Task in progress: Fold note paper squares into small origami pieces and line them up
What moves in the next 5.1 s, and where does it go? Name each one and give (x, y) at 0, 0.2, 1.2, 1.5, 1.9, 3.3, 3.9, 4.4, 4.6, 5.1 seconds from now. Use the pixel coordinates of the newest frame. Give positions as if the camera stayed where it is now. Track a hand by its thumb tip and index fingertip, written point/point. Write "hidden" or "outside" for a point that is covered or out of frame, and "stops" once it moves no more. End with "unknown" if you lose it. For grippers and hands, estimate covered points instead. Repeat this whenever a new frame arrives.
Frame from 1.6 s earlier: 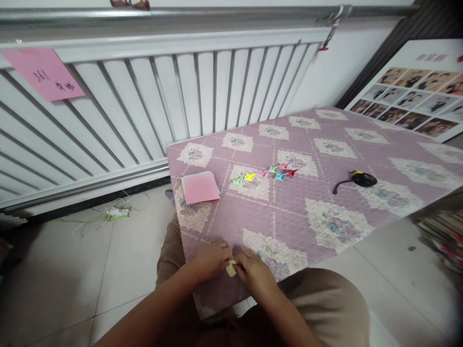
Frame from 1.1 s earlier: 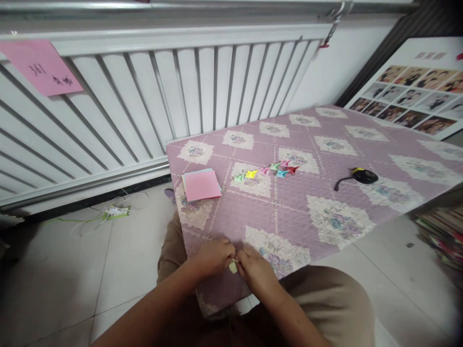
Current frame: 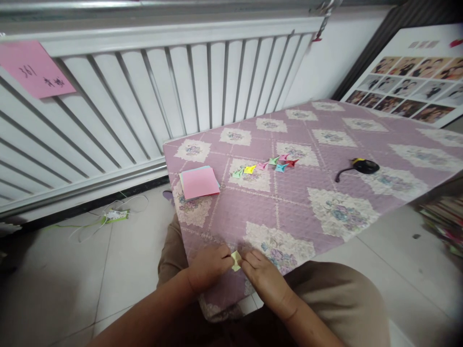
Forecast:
right hand: (242, 263)/(241, 269) (242, 264)/(239, 267) (243, 280)/(234, 265) (246, 283)/(235, 268) (245, 269)/(238, 265) (243, 261)/(242, 263) (241, 263)/(237, 266) (238, 268)/(230, 265) (238, 269)/(231, 268) (238, 265)/(237, 267)

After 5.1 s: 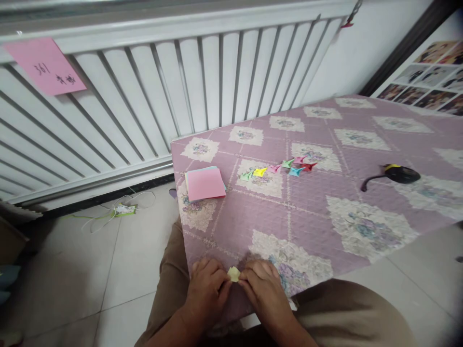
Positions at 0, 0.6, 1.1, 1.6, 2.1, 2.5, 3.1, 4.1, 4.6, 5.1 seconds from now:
left hand: (226, 278)/(228, 285) (228, 273)/(224, 281) (228, 270)/(224, 276) (233, 276)/(233, 278) (232, 282)/(234, 280) (233, 294)/(237, 279) (223, 294)/(230, 279) (224, 297)/(230, 278) (218, 283)/(228, 278) (226, 277)/(229, 277)
right hand: (241, 279)/(240, 280) (241, 272)/(244, 280) (240, 269)/(245, 279) (240, 268)/(244, 277) (250, 294)/(240, 281) (242, 292)/(238, 276) (241, 295)/(231, 278) (245, 301)/(234, 282) (246, 275)/(241, 276) (245, 276)/(240, 273)

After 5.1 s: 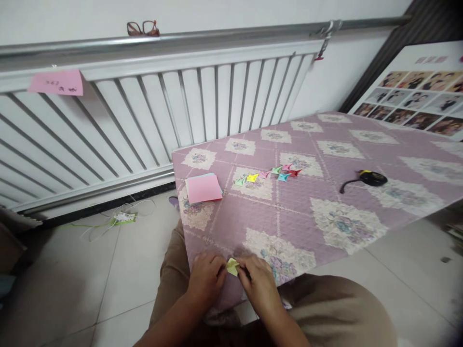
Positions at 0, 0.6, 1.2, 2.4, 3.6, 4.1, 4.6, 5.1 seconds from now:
left hand: (223, 269)/(226, 269) (226, 264)/(228, 267) (223, 258)/(225, 261) (219, 264)/(223, 268) (223, 263)/(228, 265) (222, 263)/(227, 266) (223, 265)/(228, 260) (225, 261)/(227, 264)
right hand: (240, 267)/(235, 264) (238, 264)/(237, 269) (239, 259)/(240, 266) (240, 264)/(237, 269) (240, 266)/(235, 264) (236, 259)/(232, 260) (252, 262)/(245, 256) (248, 260)/(242, 259)

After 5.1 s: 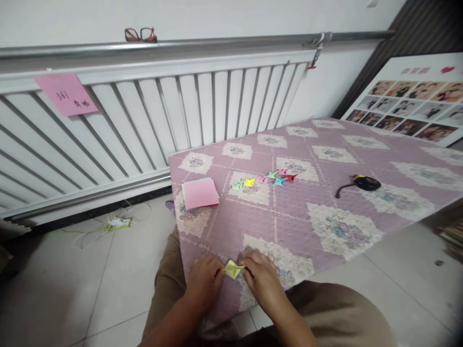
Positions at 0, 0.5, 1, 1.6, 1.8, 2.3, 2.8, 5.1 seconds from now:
pale yellow origami piece: (232, 269) (228, 268) (229, 265) (232, 267) (233, 267) (246, 258) (266, 215) (292, 188)
left hand: (222, 269)/(223, 272) (219, 269)/(223, 272) (219, 268)/(222, 271) (221, 269)/(225, 271) (221, 268)/(225, 272) (233, 259)/(236, 263) (258, 218)/(259, 220) (283, 192)/(286, 191)
right hand: (245, 268)/(239, 267) (235, 271)/(228, 269) (235, 274)/(230, 269) (243, 264)/(237, 264) (245, 264)/(239, 260) (281, 240)/(276, 238) (301, 220)/(298, 218) (279, 189)/(277, 191)

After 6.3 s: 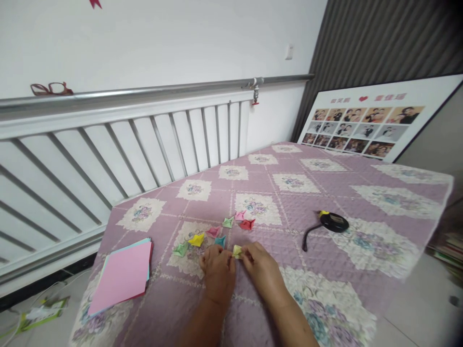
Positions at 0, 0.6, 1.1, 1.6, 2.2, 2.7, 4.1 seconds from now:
pale yellow origami piece: (237, 252) (240, 240) (237, 234) (236, 234) stops
left hand: (229, 257)/(233, 257) (232, 246)/(234, 248) (231, 238)/(231, 239) (230, 239)/(230, 236) (230, 235)/(230, 236) (231, 237)/(228, 229) (214, 246)/(217, 241)
right hand: (245, 253)/(242, 256) (254, 254)/(253, 259) (254, 257)/(252, 261) stops

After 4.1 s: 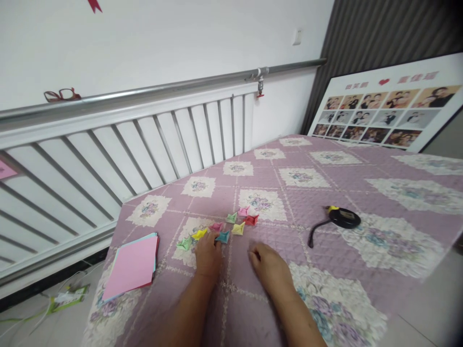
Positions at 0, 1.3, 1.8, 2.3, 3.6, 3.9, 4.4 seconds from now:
pink note paper sheet: (132, 266) (132, 266) (132, 266) (132, 266) (133, 257) (133, 279) (132, 334)
left hand: (217, 241)/(220, 236) (189, 343)/(200, 330) unknown
right hand: (253, 252)/(253, 256) (252, 258)/(251, 255) (229, 307)/(238, 283) (211, 345)/(224, 312) (211, 342)/(223, 312) (210, 342)/(222, 311) outside/(217, 317)

